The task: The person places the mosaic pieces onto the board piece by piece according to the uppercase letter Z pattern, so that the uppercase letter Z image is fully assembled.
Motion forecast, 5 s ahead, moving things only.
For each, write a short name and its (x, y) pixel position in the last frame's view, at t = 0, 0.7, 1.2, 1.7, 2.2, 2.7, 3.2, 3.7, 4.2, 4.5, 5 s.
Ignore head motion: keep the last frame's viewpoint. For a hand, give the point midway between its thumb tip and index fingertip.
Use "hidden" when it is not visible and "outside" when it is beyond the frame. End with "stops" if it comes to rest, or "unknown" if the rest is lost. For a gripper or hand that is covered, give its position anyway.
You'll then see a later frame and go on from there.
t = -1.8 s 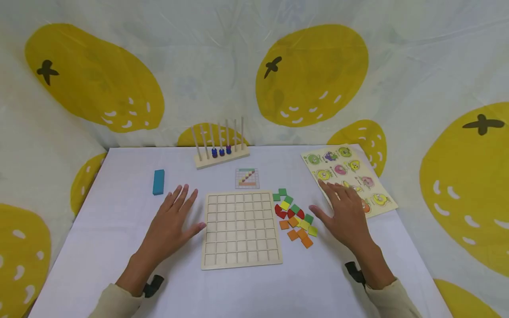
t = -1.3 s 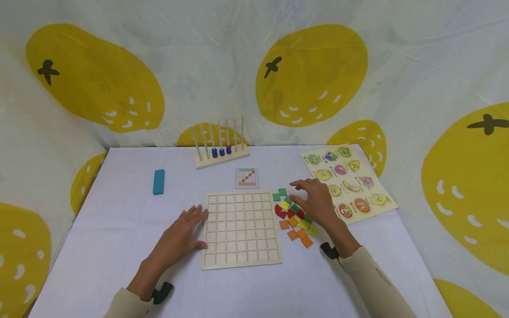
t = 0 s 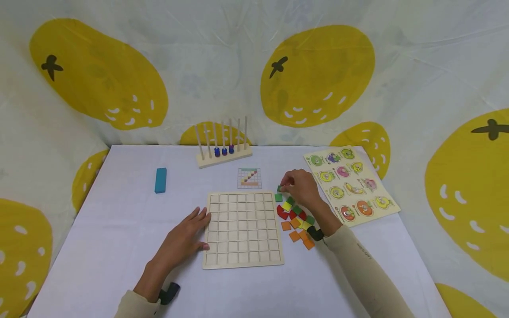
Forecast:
green square tile: (280, 189) (260, 195) stops
green square tile: (278, 198) (278, 198) (278, 198) (278, 198) (279, 198) (272, 191) (251, 194) stops
right hand: (286, 188) (264, 195) (265, 195) (283, 194) (284, 198) (278, 190) (258, 193) (256, 195) (255, 196) (271, 193) (296, 196)

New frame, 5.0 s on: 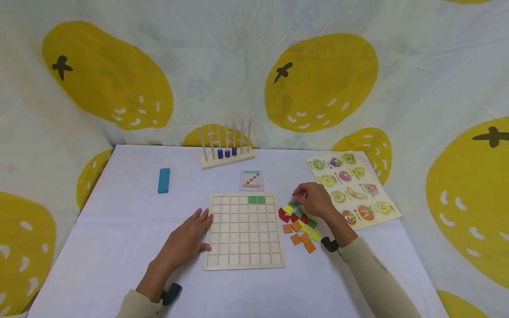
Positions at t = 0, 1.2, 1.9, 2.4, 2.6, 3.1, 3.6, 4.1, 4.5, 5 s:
green square tile: (293, 204) (288, 202) (261, 194) (245, 198) stops
right hand: (298, 200) (294, 201) (267, 194) (250, 198) (248, 198) (249, 198) (273, 195) (300, 206) (304, 213) (301, 209)

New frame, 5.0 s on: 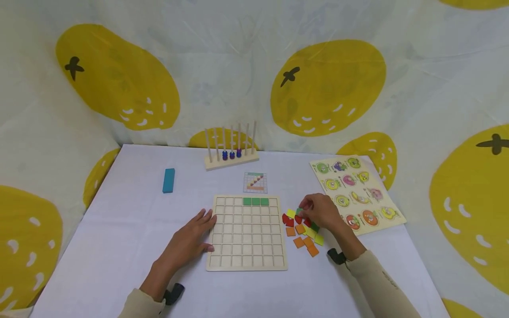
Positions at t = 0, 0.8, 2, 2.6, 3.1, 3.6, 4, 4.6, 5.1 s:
green square tile: (300, 212) (283, 201) (239, 201) stops
green square tile: (315, 228) (315, 228) (315, 228) (315, 228) (315, 228) (315, 228) (315, 226) (306, 213) (281, 204)
right hand: (305, 212) (288, 201) (243, 199) (258, 196) (295, 201) (320, 222) (321, 228) (314, 213) (288, 204)

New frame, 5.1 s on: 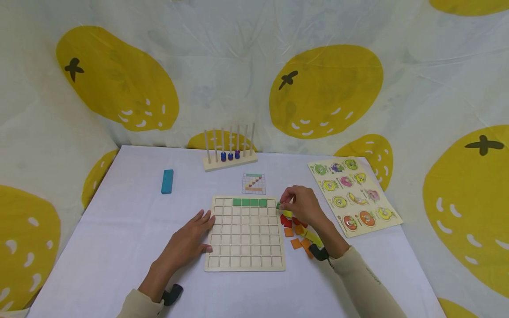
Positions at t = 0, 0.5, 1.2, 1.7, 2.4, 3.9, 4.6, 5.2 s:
green square tile: (279, 206) (256, 200) (229, 201) stops
red quarter-circle tile: (305, 222) (305, 222) (305, 222) (305, 222) (305, 222) (307, 219) (296, 212) (266, 210)
right hand: (285, 206) (261, 201) (234, 200) (232, 200) (250, 197) (311, 223) (302, 212) (272, 210)

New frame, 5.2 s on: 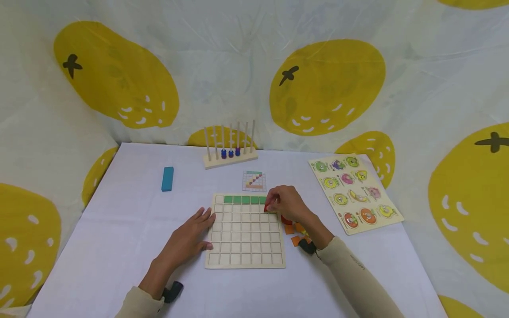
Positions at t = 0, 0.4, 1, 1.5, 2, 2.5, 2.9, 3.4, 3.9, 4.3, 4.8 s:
yellow square tile: (288, 210) (288, 210) (288, 210) (287, 210) (286, 207) (283, 205) (265, 202) (254, 206) stops
right hand: (272, 208) (266, 208) (283, 202) (294, 212) (292, 209) (289, 204) (272, 201) (260, 205) (262, 207) (284, 204) (303, 216)

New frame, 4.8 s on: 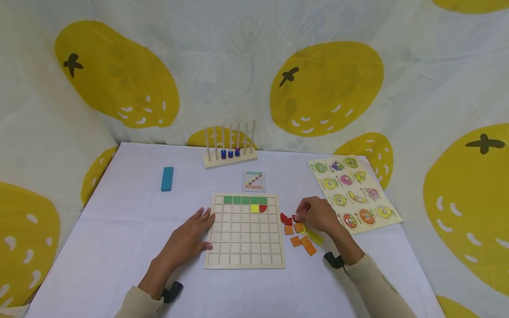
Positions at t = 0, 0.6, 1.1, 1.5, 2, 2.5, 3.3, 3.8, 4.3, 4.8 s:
red quarter-circle tile: (296, 218) (293, 212) (291, 210) (279, 211) (257, 215) stops
right hand: (302, 216) (300, 211) (297, 212) (285, 210) (263, 215) (259, 218) (292, 212) (303, 221) (306, 227) (308, 230)

